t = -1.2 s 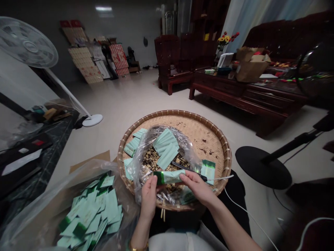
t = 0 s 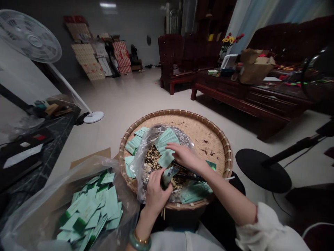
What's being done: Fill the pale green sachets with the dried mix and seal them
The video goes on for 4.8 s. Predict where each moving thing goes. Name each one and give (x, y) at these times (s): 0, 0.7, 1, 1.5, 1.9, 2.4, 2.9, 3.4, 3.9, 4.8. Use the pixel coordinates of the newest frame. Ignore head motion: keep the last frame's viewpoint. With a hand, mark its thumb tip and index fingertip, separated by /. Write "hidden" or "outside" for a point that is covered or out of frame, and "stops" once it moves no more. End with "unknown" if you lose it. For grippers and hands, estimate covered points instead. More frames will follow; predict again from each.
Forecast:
pale green sachet: (168, 177) (169, 178) (167, 179) (166, 180) (167, 180) (163, 173) (165, 172) (165, 172) (163, 172) (151, 169)
left hand: (166, 181)/(167, 169) (169, 183)/(167, 173) (167, 184)/(165, 174) (166, 184)/(164, 175) (167, 185)/(165, 175) (165, 177)/(160, 167) (167, 176)/(164, 166) (167, 175)/(164, 165) (167, 174)/(162, 164) (158, 171)/(148, 163)
right hand: (175, 154)/(165, 149) (165, 162)/(155, 157) (159, 170)/(147, 161) (157, 168)/(152, 166) (160, 170)/(155, 168) (171, 161)/(167, 156) (184, 172)/(175, 172) (177, 167)/(170, 165) (168, 165)/(162, 164) (165, 181)/(162, 177)

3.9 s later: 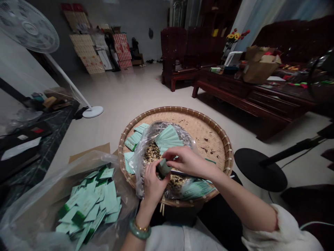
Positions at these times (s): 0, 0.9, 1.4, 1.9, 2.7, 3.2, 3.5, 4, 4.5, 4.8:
pale green sachet: (163, 169) (151, 166) (151, 167) (154, 166) (159, 166) (162, 167) (162, 167) (165, 171) (167, 173) (169, 171)
left hand: (167, 171)/(162, 161) (158, 168)/(148, 160) (158, 168)/(148, 160) unknown
right hand: (168, 162)/(163, 161) (164, 177)/(161, 174) (163, 173)/(161, 175) (167, 171)/(164, 170) (171, 149)/(168, 148) (168, 154)/(166, 154) (170, 157)/(168, 145) (171, 166)/(170, 164) (170, 166)/(171, 169) (173, 164)/(174, 167)

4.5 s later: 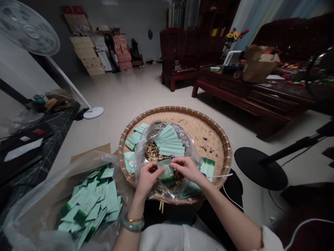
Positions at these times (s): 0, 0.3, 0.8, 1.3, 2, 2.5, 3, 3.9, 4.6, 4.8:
pale green sachet: (166, 171) (168, 169) (171, 170) (172, 169) (171, 174) (170, 178) (171, 172) (171, 180) (162, 169) (164, 169)
black handheld heat sealer: (188, 167) (188, 167) (188, 167) (188, 167) (188, 167) hidden hidden hidden (184, 164) (190, 158)
left hand: (165, 168)/(163, 166) (164, 165)/(161, 163) (168, 166)/(166, 161) (177, 173)/(175, 170) (174, 179)/(174, 171) (172, 180)/(175, 172) (176, 179)/(173, 176) (177, 177)/(174, 179) (167, 170)/(166, 171) (168, 170)/(167, 171)
right hand: (169, 164)/(169, 168) (171, 162)/(172, 165) (176, 161)/(178, 165) (171, 162)/(175, 167) (186, 178)/(180, 179) (175, 178)/(175, 181) (171, 166)/(172, 158) (169, 159)/(176, 168) (186, 171)/(183, 160) (189, 167)/(187, 157)

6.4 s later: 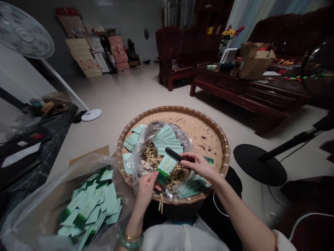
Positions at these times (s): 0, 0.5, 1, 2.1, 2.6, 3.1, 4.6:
pale green sachet: hidden hidden hidden (164, 165) (168, 167) (170, 170) (169, 170)
left hand: (159, 171)/(160, 182) (157, 170)/(158, 180) (143, 167)/(138, 158) (158, 169)/(155, 160) (164, 171)/(162, 169) (165, 173)/(164, 171) (168, 176)/(169, 161)
right hand: (179, 163)/(177, 159) (183, 159)/(179, 157) (180, 171)/(179, 161) (177, 163)/(172, 166) (177, 164)/(174, 153) (179, 164)/(177, 163) (173, 166)/(170, 174)

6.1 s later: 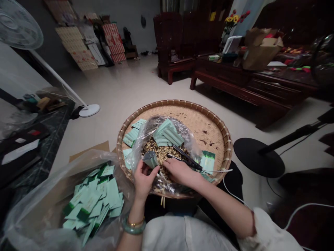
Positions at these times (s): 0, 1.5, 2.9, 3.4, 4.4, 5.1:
black handheld heat sealer: (187, 160) (187, 160) (187, 160) (187, 160) (187, 160) (183, 151)
pale green sachet: (151, 160) (154, 162) (163, 163) (160, 168) (166, 169) (162, 165)
left hand: (159, 165)/(151, 158) (161, 166)/(151, 155) (168, 167)/(162, 154) (167, 169)/(159, 157) (170, 169)/(170, 166) (170, 170)/(168, 167)
right hand: (172, 173)/(163, 167) (171, 169)/(167, 165) (172, 151)/(165, 146) (168, 171)/(164, 162) (172, 158)/(174, 160) (185, 159)/(183, 149)

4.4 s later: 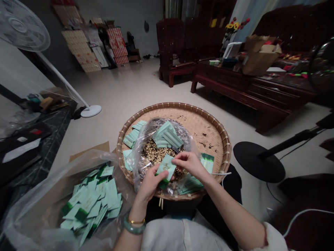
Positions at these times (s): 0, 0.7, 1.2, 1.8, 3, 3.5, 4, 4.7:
black handheld heat sealer: (177, 151) (182, 153) (176, 158) (183, 154) (179, 157) (181, 157) (175, 159) hidden
pale green sachet: (165, 170) (161, 166) (166, 170) (165, 167) (167, 169) (135, 156) hidden hidden
pale green sachet: hidden hidden hidden hidden hidden hidden (169, 142) (165, 162)
left hand: (169, 170)/(169, 168) (169, 171)/(167, 168) (174, 174)/(171, 171) (163, 165)/(168, 170) (163, 167)/(166, 175) (136, 163)/(144, 159) (149, 162)/(151, 158) (167, 168)/(164, 166)
right hand: (171, 159)/(173, 162) (184, 161)/(182, 151) (179, 163)/(175, 158) (184, 159)/(179, 154) (181, 161)/(178, 157) (183, 163)/(182, 155) (178, 146)/(176, 142) (179, 157)/(174, 147)

